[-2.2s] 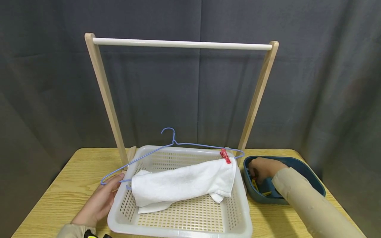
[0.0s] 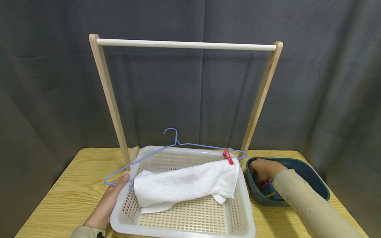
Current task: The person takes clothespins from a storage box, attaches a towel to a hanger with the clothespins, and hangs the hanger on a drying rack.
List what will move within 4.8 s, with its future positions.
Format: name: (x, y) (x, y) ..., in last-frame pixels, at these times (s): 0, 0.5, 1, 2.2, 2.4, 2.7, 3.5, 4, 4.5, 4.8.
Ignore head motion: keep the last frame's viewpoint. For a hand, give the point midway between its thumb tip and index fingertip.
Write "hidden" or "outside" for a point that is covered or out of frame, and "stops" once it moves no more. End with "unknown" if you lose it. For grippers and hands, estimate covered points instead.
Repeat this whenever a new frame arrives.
left hand: (135, 171) (136, 171) (135, 171) (134, 171) (134, 171) (134, 171) (134, 170) (131, 172) (125, 167) (129, 166)

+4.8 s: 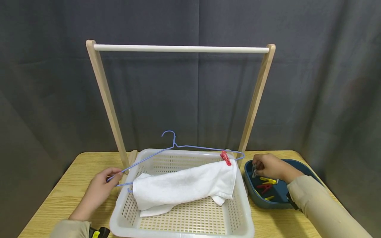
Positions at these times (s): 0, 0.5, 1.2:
gray clothespin: (255, 172) (257, 164) hidden

